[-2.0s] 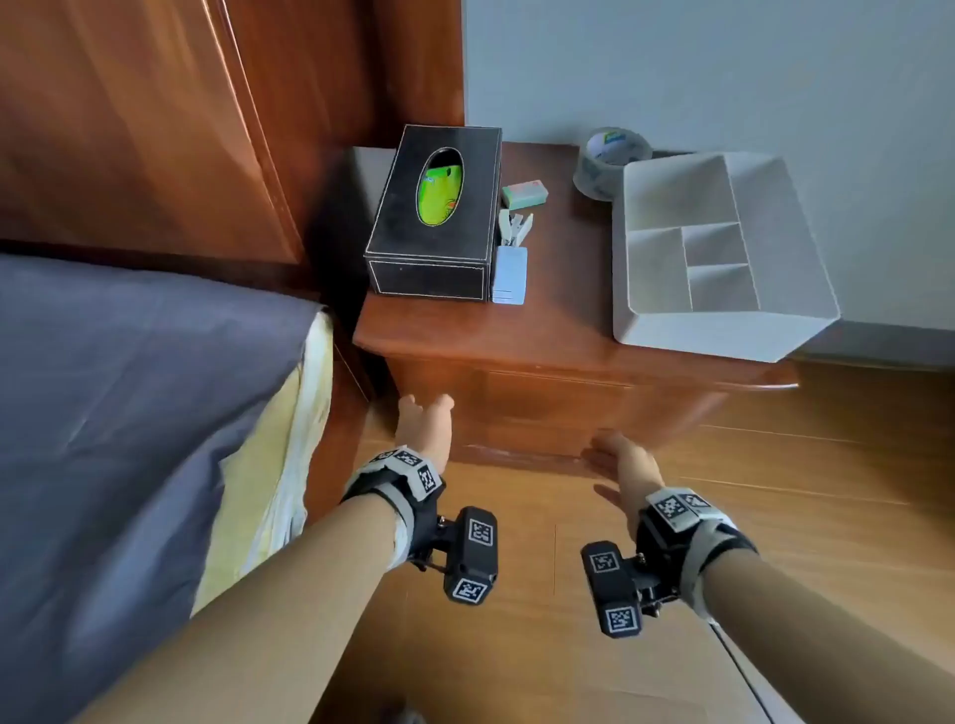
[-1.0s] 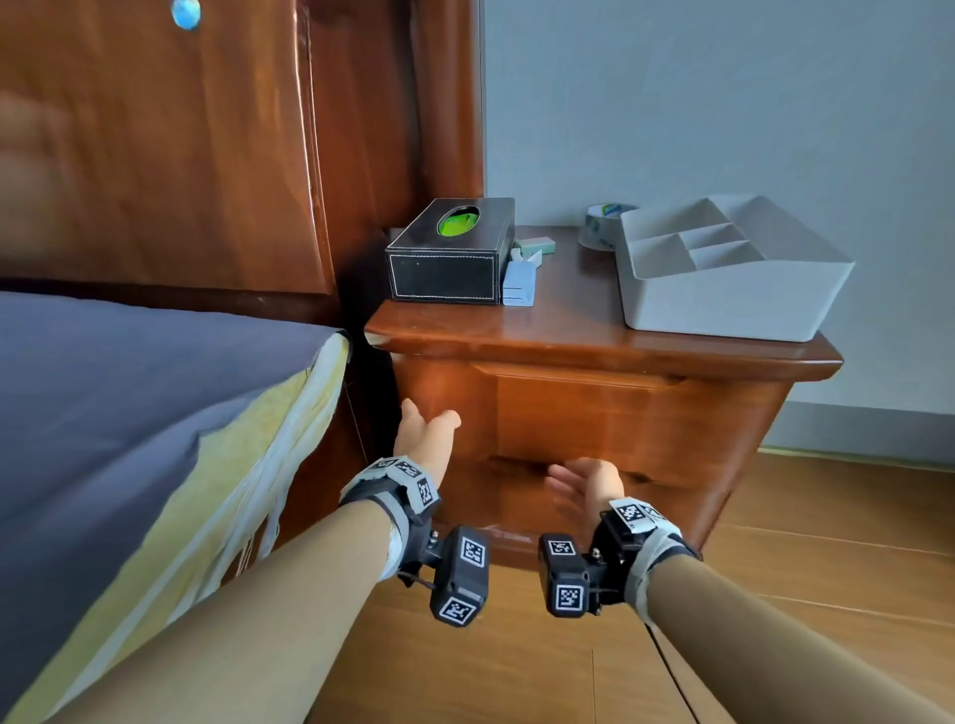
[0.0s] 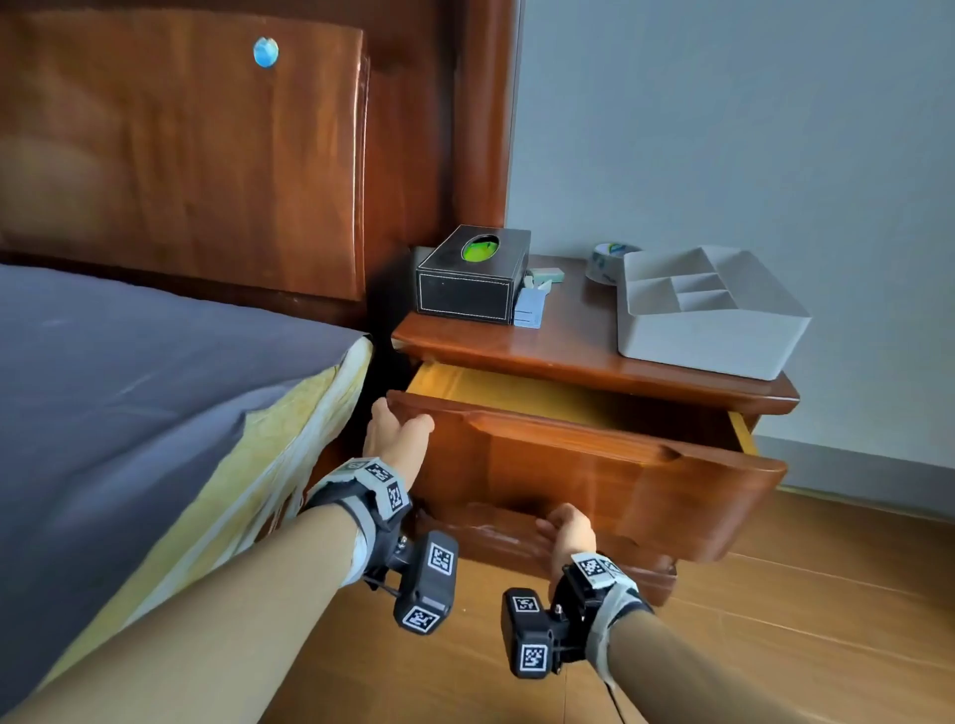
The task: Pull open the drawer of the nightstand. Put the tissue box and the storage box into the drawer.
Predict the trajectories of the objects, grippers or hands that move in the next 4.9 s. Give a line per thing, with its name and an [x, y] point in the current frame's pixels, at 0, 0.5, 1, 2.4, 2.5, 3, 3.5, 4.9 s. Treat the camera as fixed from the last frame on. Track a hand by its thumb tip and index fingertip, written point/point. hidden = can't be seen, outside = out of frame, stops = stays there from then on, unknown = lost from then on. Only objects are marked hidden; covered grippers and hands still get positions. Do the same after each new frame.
wooden nightstand drawer: [575, 466] [576, 460] [564, 456] [566, 499] [564, 501] [551, 499] stops
black tissue box: [473, 273] [473, 273] [473, 273] [473, 273] [473, 273] [473, 273] [473, 273] [493, 274]
white divided storage box: [704, 311] [704, 311] [704, 311] [704, 311] [704, 311] [704, 311] [704, 311] [686, 297]
left hand: [429, 420]/[389, 396] [474, 418]/[456, 384] [496, 455]/[491, 395] [467, 560]/[475, 502] [468, 563]/[477, 502] [557, 401]/[531, 379] [517, 311]/[504, 261] [511, 349]/[503, 282]
right hand: [548, 520]/[538, 519] [581, 481]/[570, 483] [612, 476]/[622, 437] [604, 604]/[614, 554] [598, 607]/[612, 554] [636, 386]/[639, 385] [667, 341]/[678, 302] [666, 374]/[686, 324]

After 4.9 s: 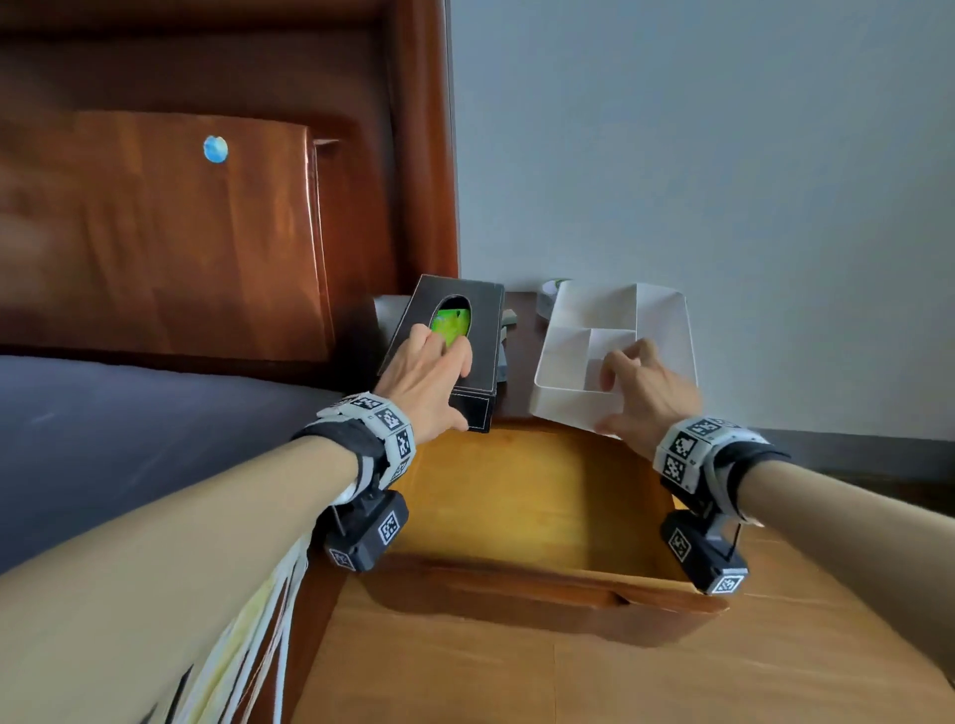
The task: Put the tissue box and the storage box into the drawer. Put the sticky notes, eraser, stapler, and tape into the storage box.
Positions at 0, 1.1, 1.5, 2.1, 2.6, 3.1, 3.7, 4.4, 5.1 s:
black tissue box: [451, 346] [424, 440] [451, 465] [444, 490] [443, 492] [444, 478] [441, 489] stops
white divided storage box: [615, 355] [611, 481] [582, 480] [599, 509] [601, 511] [595, 499] stops
left hand: [471, 428]/[458, 374] [440, 511]/[438, 460] [468, 522]/[466, 484] [446, 529]/[457, 524] [449, 533]/[437, 542] [442, 508]/[436, 514] [407, 538]/[431, 527] [426, 535]/[445, 518] [484, 347]/[493, 338]
right hand: [600, 431]/[612, 391] [623, 543]/[626, 500] [595, 519]/[588, 484] [641, 569]/[597, 535] [587, 540]/[601, 530] [579, 520]/[574, 509] [570, 521]/[571, 516] [601, 561]/[602, 544] [610, 361]/[602, 358]

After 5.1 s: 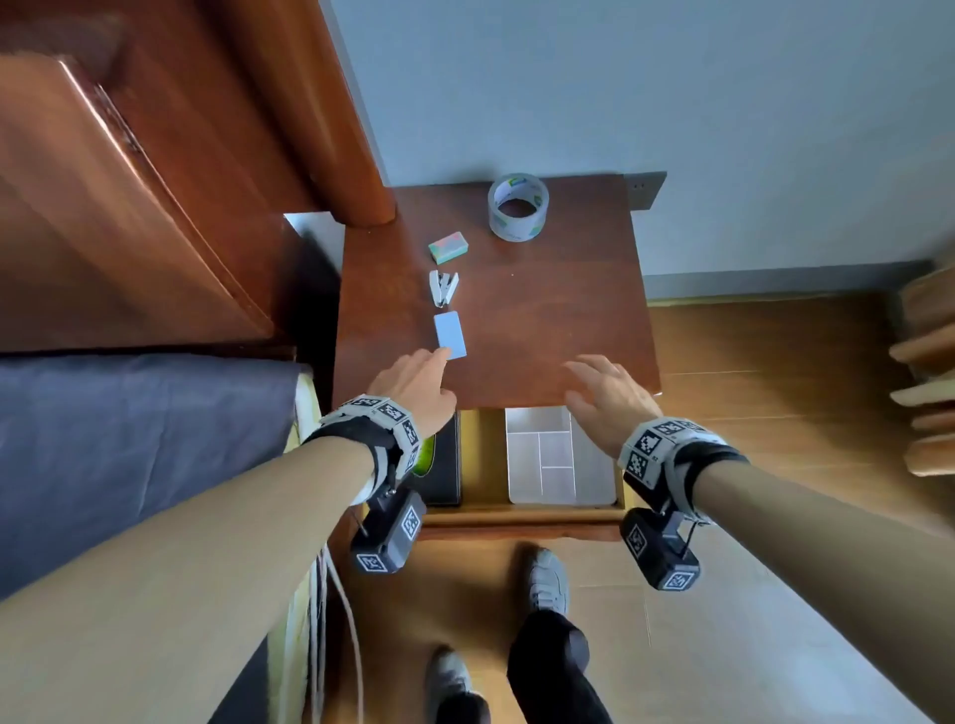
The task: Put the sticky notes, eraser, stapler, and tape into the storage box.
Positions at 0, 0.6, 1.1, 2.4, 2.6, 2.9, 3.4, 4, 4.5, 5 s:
blue sticky note pad: [449, 334] [449, 334] [399, 325] [399, 345] [403, 353] [437, 369] [518, 469] [565, 491] [560, 485] [556, 487]
pink and green eraser: [448, 246] [448, 246] [448, 246] [471, 264] [500, 285] [544, 328] [594, 459] [635, 480] [633, 486] [559, 480]
left hand: [441, 385]/[448, 349] [467, 331]/[435, 317] [403, 325]/[385, 313] [401, 354]/[389, 329] [401, 360]/[386, 339] [442, 376]/[424, 361] [533, 471]/[527, 458] [566, 496]/[569, 486] [550, 490]/[562, 495] [494, 485]/[507, 492]
right hand: [571, 390]/[563, 363] [544, 320]/[538, 298] [480, 266]/[469, 239] [482, 285]/[467, 270] [494, 303]/[496, 295] [551, 337]/[542, 331] [593, 470]/[596, 448] [636, 488]/[637, 478] [632, 495]/[635, 484] [553, 482]/[567, 481]

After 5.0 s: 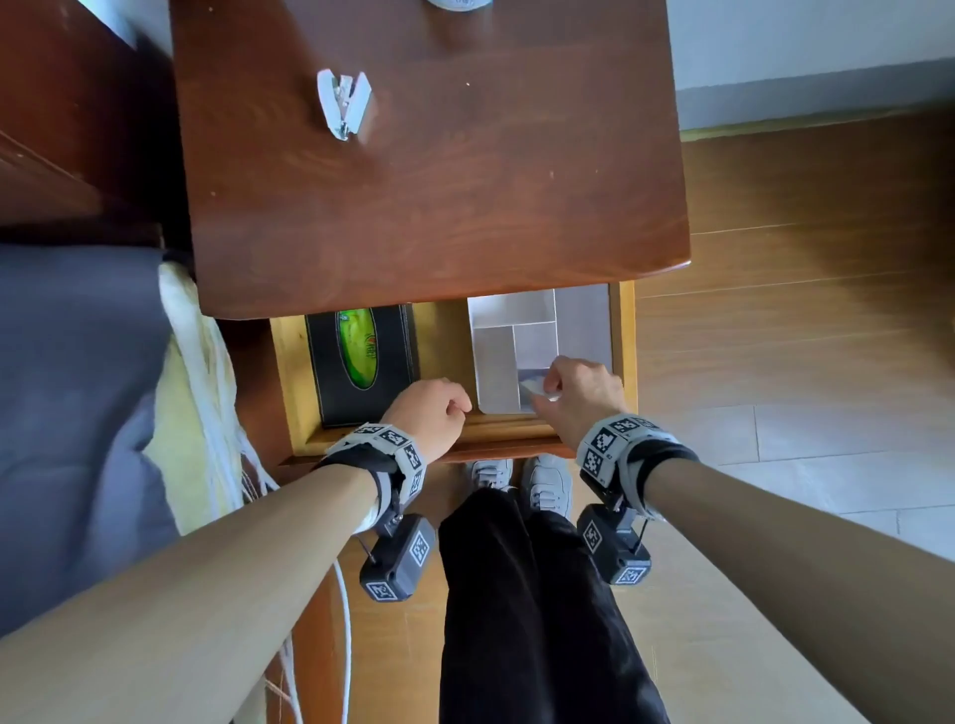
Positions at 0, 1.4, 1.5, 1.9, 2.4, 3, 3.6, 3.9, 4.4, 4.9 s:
small white stapler: [343, 103] [343, 103] [343, 103] [343, 103] [358, 103] [410, 324] [479, 396] [483, 377] [485, 322] [485, 322]
clear tape roll: [460, 3] [460, 3] [460, 3] [460, 3] outside [548, 229] [579, 371] [579, 364] [567, 344] [515, 297]
left hand: [452, 401]/[471, 406] [351, 232]/[375, 245] [338, 196]/[358, 190] [326, 95]/[300, 76] [362, 122]/[349, 117] [419, 331]/[407, 344] [488, 397]/[476, 389] [506, 377]/[478, 368] [497, 379]/[488, 392] [403, 389]/[418, 400]
right hand: [529, 391]/[548, 389] [533, 209]/[507, 216] [528, 171]/[498, 183] [490, 62]/[467, 14] [473, 31]/[475, 9] [531, 282]/[550, 273] [569, 424]/[585, 416] [569, 409]/[584, 400] [561, 391]/[567, 381] [499, 337]/[505, 308]

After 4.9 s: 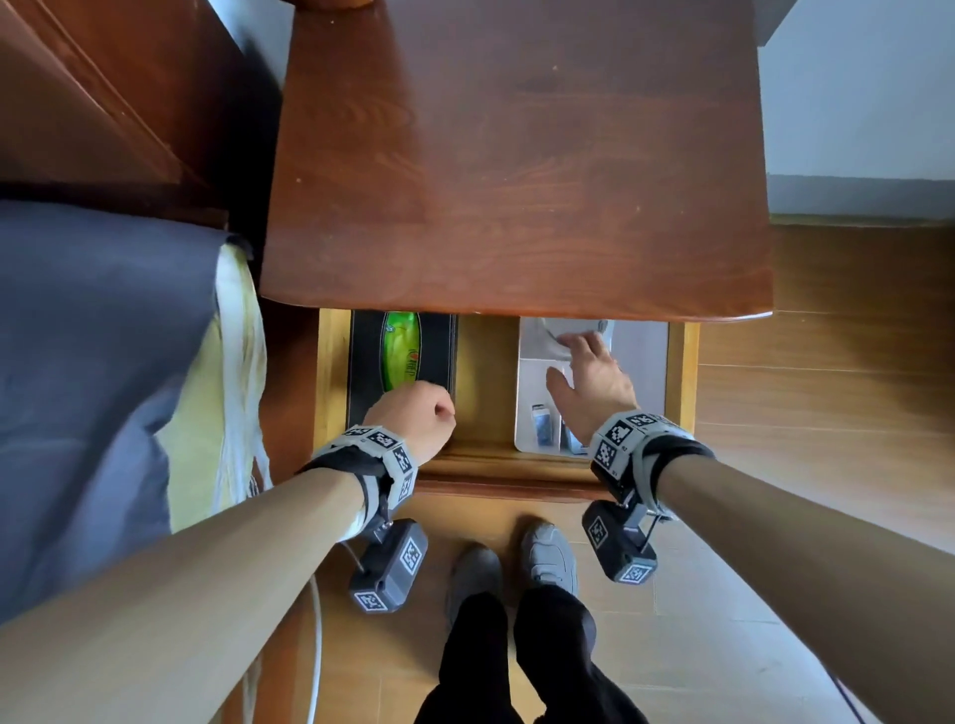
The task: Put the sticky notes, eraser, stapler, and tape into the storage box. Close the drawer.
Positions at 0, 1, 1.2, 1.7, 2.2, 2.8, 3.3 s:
wooden nightstand drawer: [495, 418] [495, 418] [497, 382] [503, 359] [496, 365] [505, 392] [506, 339]
left hand: [442, 409]/[455, 424] [404, 473]/[418, 445] [399, 398]/[417, 387] [408, 376]/[433, 344] [388, 417]/[358, 340] [412, 434]/[327, 376] [401, 352]/[335, 294]
right hand: [552, 368]/[559, 342] [596, 489]/[579, 450] [603, 422]/[585, 388] [605, 389]/[595, 346] [642, 418]/[680, 356] [641, 433]/[669, 398] [643, 372]/[676, 311]

